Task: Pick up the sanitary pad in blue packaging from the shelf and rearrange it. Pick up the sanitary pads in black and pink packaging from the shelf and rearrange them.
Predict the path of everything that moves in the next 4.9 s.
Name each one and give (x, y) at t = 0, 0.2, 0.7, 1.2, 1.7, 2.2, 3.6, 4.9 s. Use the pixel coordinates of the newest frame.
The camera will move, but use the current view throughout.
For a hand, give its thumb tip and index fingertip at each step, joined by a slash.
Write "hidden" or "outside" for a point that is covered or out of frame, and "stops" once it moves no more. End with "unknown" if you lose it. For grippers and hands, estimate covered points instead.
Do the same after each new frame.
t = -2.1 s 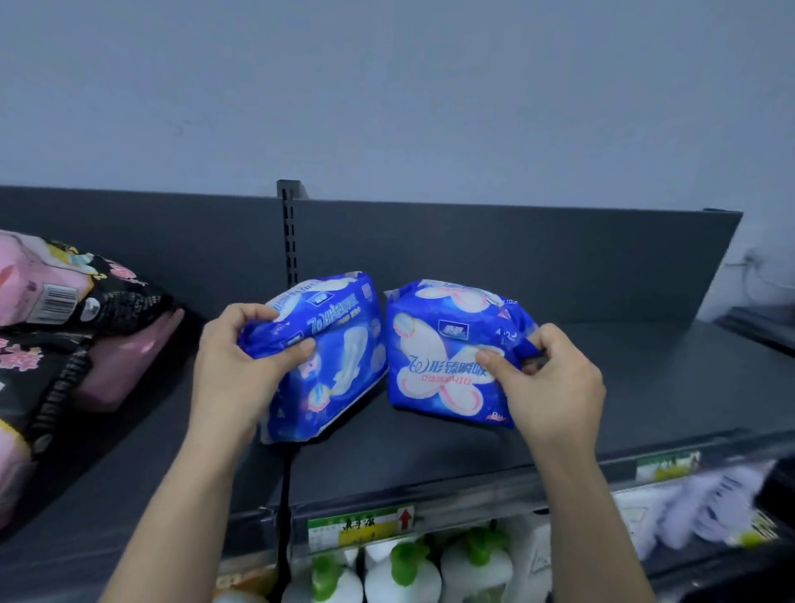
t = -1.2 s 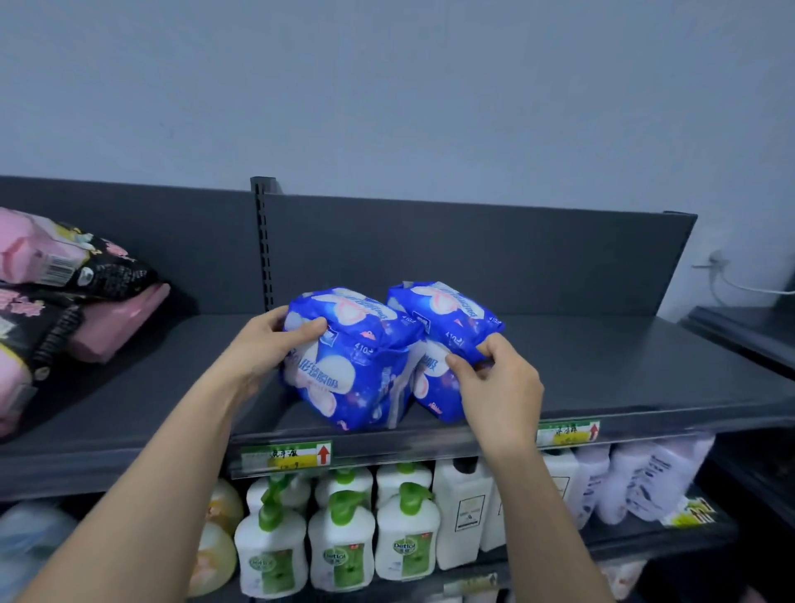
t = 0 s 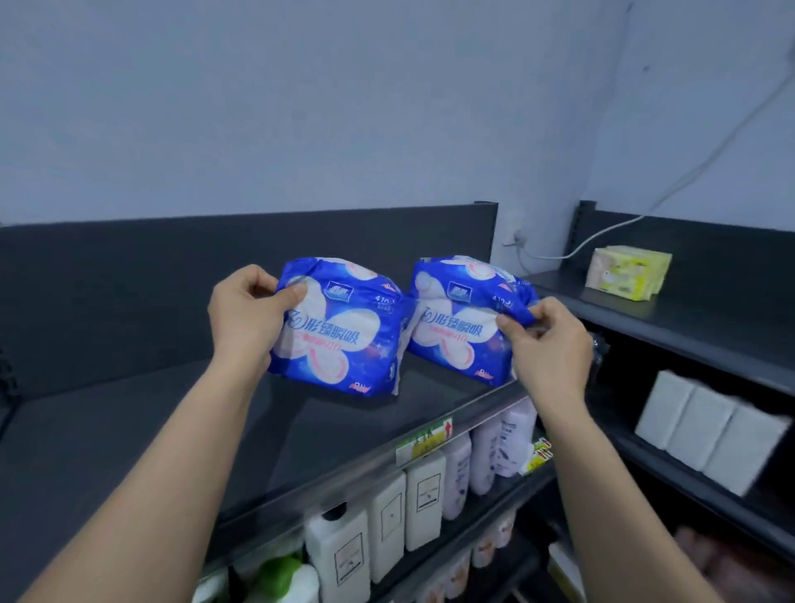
blue sanitary pad pack: (340, 327) (431, 320) (668, 320) outside outside outside outside hidden
blue sanitary pad pack: (468, 318) (557, 330) outside outside outside outside outside hidden
left hand: (304, 284)/(279, 299) (399, 280)/(379, 294) (636, 283)/(626, 295) (785, 286)/(771, 294) outside outside outside (505, 376)/(481, 356)
right hand: (501, 316)/(518, 327) (598, 326)/(619, 339) outside outside outside outside outside (572, 368)/(558, 335)

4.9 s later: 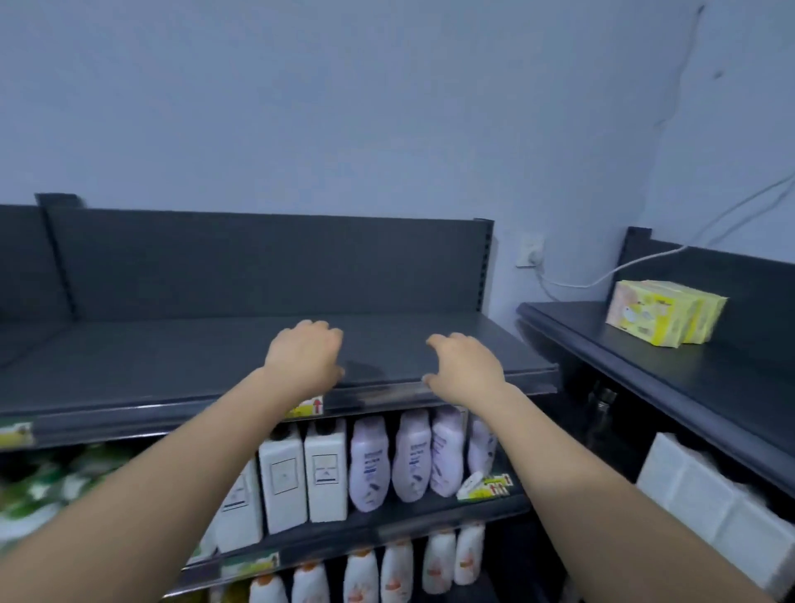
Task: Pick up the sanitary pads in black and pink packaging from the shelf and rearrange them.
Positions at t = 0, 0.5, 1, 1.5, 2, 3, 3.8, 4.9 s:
black and pink sanitary pad pack: hidden outside outside outside outside outside outside (16, 303)
black and pink sanitary pad pack: hidden outside outside outside outside outside outside (37, 291)
left hand: (344, 362)/(333, 342) (9, 388)/outside outside outside outside outside outside (5, 296)/outside
right hand: (423, 373)/(431, 341) (144, 373)/(160, 341) outside outside outside outside outside/(19, 277) (94, 304)/(146, 290)

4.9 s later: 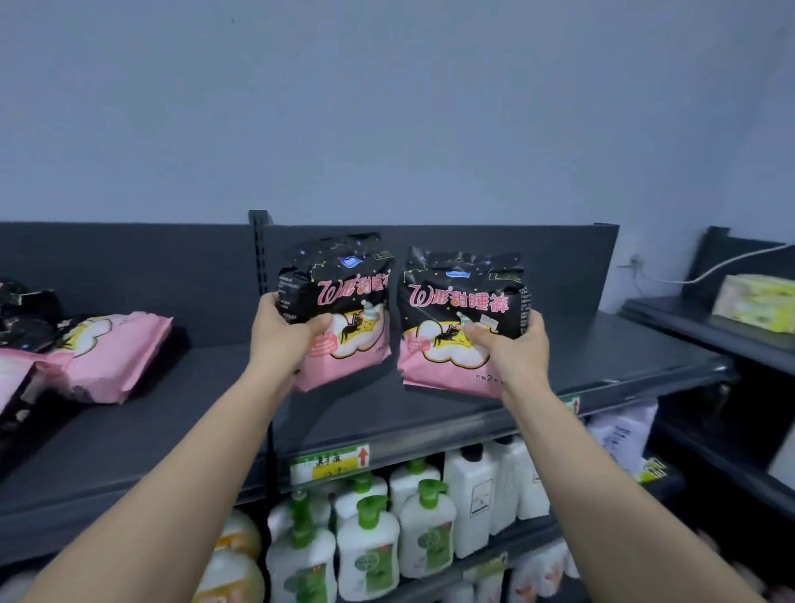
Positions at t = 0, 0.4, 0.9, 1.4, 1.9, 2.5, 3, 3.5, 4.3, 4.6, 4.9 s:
black and pink sanitary pad pack: (461, 324) (700, 353) outside outside outside outside outside outside outside stops
black and pink sanitary pad pack: (338, 312) (558, 321) (783, 342) outside outside outside outside outside outside outside hidden
left hand: (331, 318)/(299, 297) (539, 325)/(509, 304) (749, 344)/(712, 320) outside outside outside outside outside outside (755, 336)/(739, 322) (663, 343)/(647, 327)
right hand: (458, 322)/(496, 306) (688, 353)/(731, 339) outside outside outside outside outside outside outside outside (726, 362)/(714, 337)

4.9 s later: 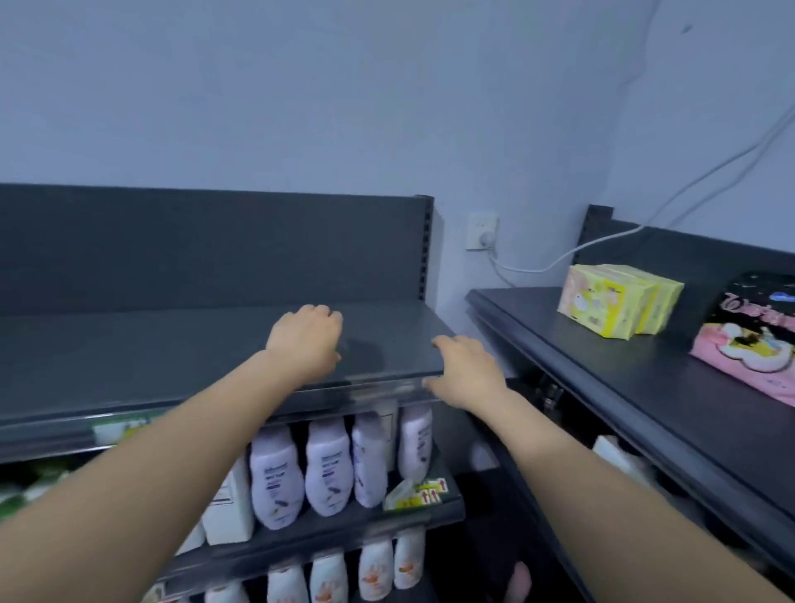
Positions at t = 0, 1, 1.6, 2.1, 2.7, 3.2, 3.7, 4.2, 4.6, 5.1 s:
left hand: (342, 347)/(334, 325) outside outside outside outside outside outside outside outside outside
right hand: (422, 376)/(435, 342) outside outside outside outside outside outside outside outside outside

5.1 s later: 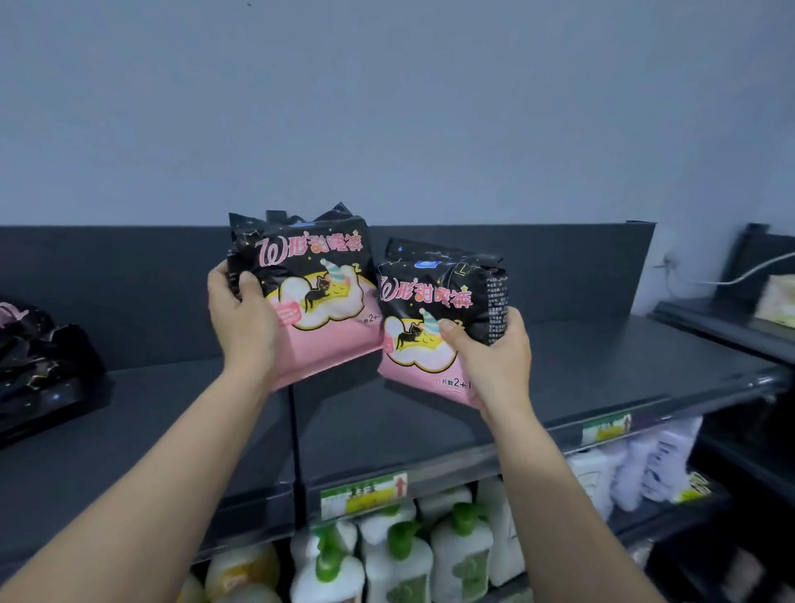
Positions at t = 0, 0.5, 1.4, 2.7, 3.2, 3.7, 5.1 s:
black and pink sanitary pad pack: (441, 323) outside outside outside outside outside hidden
black and pink sanitary pad pack: (311, 296) (623, 328) outside outside outside outside hidden
left hand: (243, 275)/(242, 258) (569, 292)/(576, 294) outside outside outside outside (453, 390)/(428, 360)
right hand: (441, 323)/(471, 318) (781, 365)/outside outside outside outside outside (541, 378)/(522, 345)

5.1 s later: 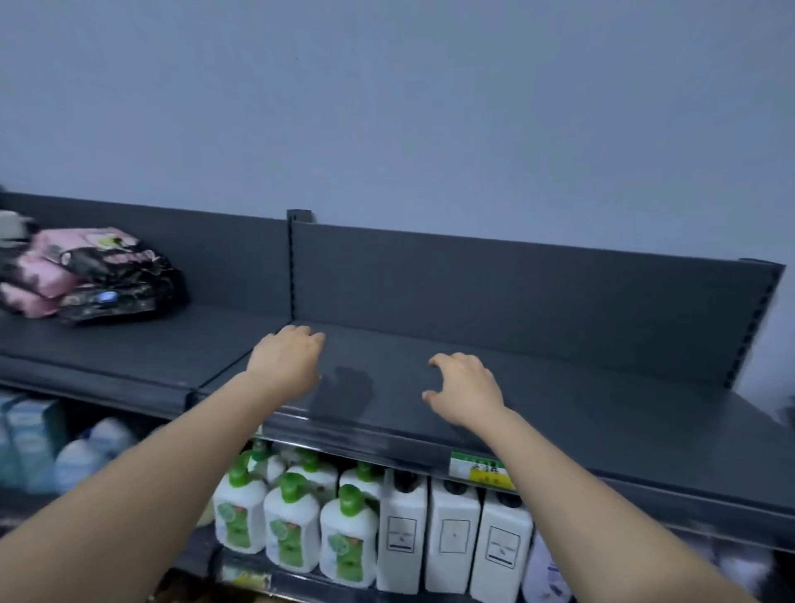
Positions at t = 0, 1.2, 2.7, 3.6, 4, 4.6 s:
black and pink sanitary pad pack: (99, 255) (99, 255) (131, 322) (155, 287) (224, 279) (403, 332)
black and pink sanitary pad pack: (118, 298) (118, 298) (175, 268) (212, 260) (257, 277) (476, 374)
left hand: (322, 367)/(319, 338) (71, 293)/(76, 266) (153, 298)/(159, 286) (130, 264)/(174, 266) (210, 272)/(222, 258) (386, 316)/(392, 298)
right hand: (421, 389)/(430, 356) (153, 319)/(164, 299) (190, 256)/(217, 236) (227, 270)/(255, 267) (281, 287)/(306, 282) (507, 390)/(567, 398)

